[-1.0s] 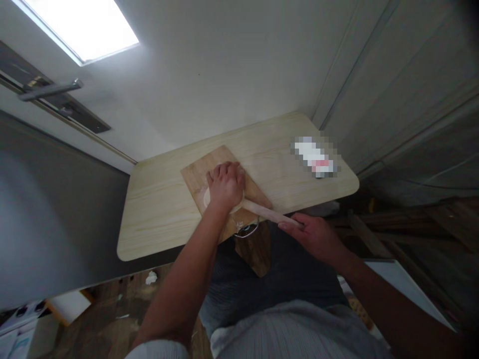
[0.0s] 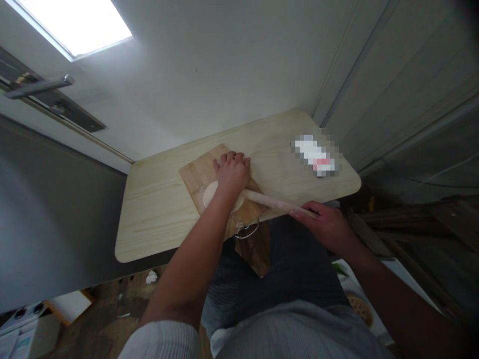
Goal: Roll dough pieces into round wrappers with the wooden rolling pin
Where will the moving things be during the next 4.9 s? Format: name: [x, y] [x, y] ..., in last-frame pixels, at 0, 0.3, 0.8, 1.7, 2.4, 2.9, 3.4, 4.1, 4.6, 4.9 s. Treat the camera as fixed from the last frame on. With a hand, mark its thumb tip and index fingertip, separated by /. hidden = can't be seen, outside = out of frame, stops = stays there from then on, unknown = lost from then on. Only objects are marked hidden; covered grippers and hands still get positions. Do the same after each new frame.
wooden rolling pin: [271, 202] [272, 199] [272, 200] [262, 217] [273, 203] [275, 210] [269, 217] [266, 217] [270, 212] [271, 207]
left hand: [248, 159]/[245, 159] [250, 156]/[246, 157] [251, 155]/[246, 156] [236, 191]/[227, 180] [241, 203]/[224, 181] [230, 217]/[234, 186] [225, 216]/[225, 183] [243, 184]/[245, 173] [248, 174]/[248, 165] [246, 167]/[247, 162]
right hand: [293, 212]/[299, 218] [297, 208]/[301, 216] [296, 212]/[302, 220] [287, 235]/[294, 235] [297, 225]/[302, 226] [293, 229]/[301, 231] [289, 234]/[295, 234] [289, 230]/[294, 233] [295, 222]/[298, 222] [299, 215]/[302, 216]

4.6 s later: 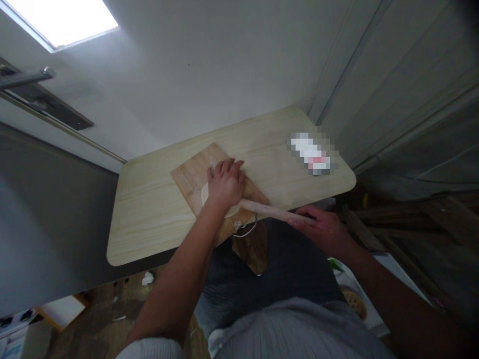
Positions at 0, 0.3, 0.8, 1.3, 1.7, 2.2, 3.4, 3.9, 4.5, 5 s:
wooden rolling pin: [266, 210] [267, 205] [268, 202] [269, 202] [268, 206] [266, 217] [265, 198] [264, 194] [262, 206] [259, 210]
left hand: [244, 173]/[244, 163] [242, 165]/[243, 160] [245, 159]/[245, 160] [246, 160]/[245, 162] [244, 167]/[244, 168] [238, 188]/[237, 179] [237, 158]/[233, 154] [240, 207]/[223, 180] [225, 187]/[226, 172] [241, 174]/[241, 166]
right hand: [291, 221]/[294, 221] [296, 213]/[298, 215] [300, 206]/[302, 209] [299, 207]/[302, 211] [294, 214]/[296, 217] [288, 229]/[295, 227] [294, 214]/[297, 218] [294, 214]/[296, 218] [287, 223]/[291, 228] [282, 229]/[285, 230]

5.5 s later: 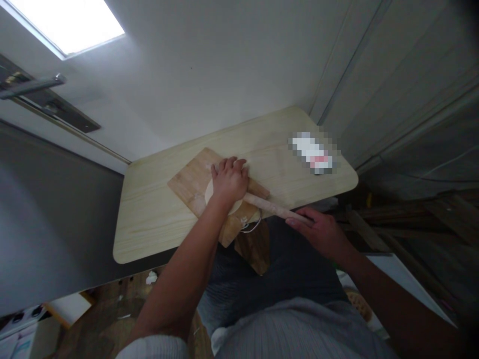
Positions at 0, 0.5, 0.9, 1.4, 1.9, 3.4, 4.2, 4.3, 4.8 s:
wooden rolling pin: [267, 205] [271, 200] [270, 203] [266, 211] [264, 216] [256, 207] [256, 212] [256, 210] [257, 214]
left hand: [246, 168]/[247, 162] [251, 161]/[250, 158] [249, 166]/[249, 162] [244, 180]/[243, 169] [234, 196]/[232, 180] [220, 183]/[224, 179] [238, 170]/[238, 166] [240, 171]/[240, 166] [239, 175]/[240, 170]
right hand: [288, 221]/[292, 222] [294, 211]/[297, 215] [291, 217]/[295, 218] [288, 224]/[293, 225] [286, 229]/[292, 225] [280, 221]/[283, 221] [274, 226]/[277, 226] [276, 226]/[278, 226] [278, 228]/[280, 226]

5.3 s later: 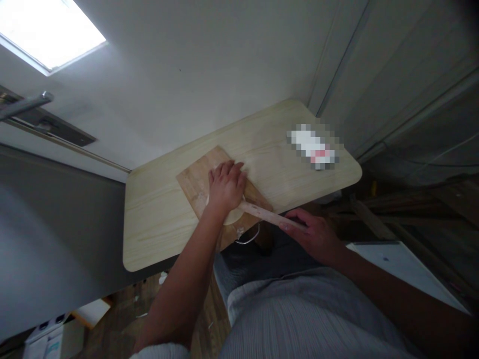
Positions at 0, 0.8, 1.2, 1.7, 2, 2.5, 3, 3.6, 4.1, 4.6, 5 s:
wooden rolling pin: [262, 213] [267, 205] [268, 200] [267, 201] [265, 206] [262, 212] [260, 219] [277, 209] [277, 212] [265, 218] [264, 220]
left hand: [244, 174]/[243, 165] [247, 163]/[247, 164] [248, 156]/[246, 160] [246, 156]/[245, 160] [245, 163]/[243, 166] [241, 175]/[240, 167] [234, 190]/[232, 178] [234, 216]/[213, 201] [232, 221]/[220, 191] [222, 202]/[225, 183] [242, 178]/[240, 172]
right hand: [283, 224]/[284, 222] [284, 218]/[290, 214] [288, 208]/[293, 210] [288, 213]/[293, 217] [286, 220]/[292, 223] [285, 229]/[290, 229] [283, 235]/[287, 233] [296, 230]/[296, 228] [295, 231]/[296, 228] [293, 238]/[293, 235] [289, 237]/[291, 237]

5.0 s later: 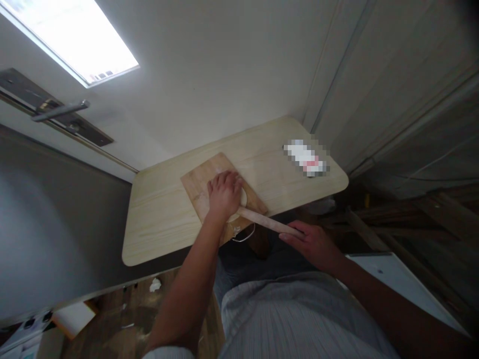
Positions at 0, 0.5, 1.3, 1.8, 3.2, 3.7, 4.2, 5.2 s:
wooden rolling pin: [260, 219] [265, 212] [268, 209] [266, 213] [273, 219] [272, 217] [273, 217] [261, 225]
left hand: [241, 181]/[240, 176] [247, 171]/[245, 166] [249, 171]/[246, 168] [247, 180]/[245, 174] [233, 215]/[223, 202] [236, 220]/[223, 204] [219, 218]/[217, 209] [233, 189]/[238, 184]
right hand: [282, 235]/[284, 237] [287, 221]/[288, 222] [289, 217]/[293, 224] [290, 221]/[294, 227] [288, 237]/[294, 240] [288, 234]/[292, 235] [288, 234]/[293, 234] [283, 242]/[288, 245]

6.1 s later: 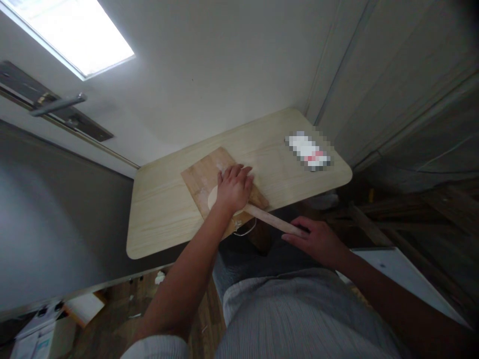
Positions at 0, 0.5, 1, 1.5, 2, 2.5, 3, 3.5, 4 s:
wooden rolling pin: [267, 217] [270, 212] [272, 209] [274, 207] [275, 205] [278, 203] [283, 196] [275, 203] [266, 213]
left hand: [252, 177]/[252, 170] [256, 170]/[254, 171] [258, 164]/[253, 171] [259, 159]/[255, 166] [264, 156]/[258, 163] [267, 151]/[261, 157] [250, 177]/[239, 169] [253, 209]/[242, 185] [236, 214]/[223, 199]
right hand: [285, 236]/[289, 233] [288, 229]/[293, 228] [291, 225]/[295, 225] [291, 222]/[296, 224] [293, 219]/[297, 221] [297, 217]/[298, 220] [302, 213]/[301, 221] [295, 220]/[294, 224] [286, 228]/[286, 230]

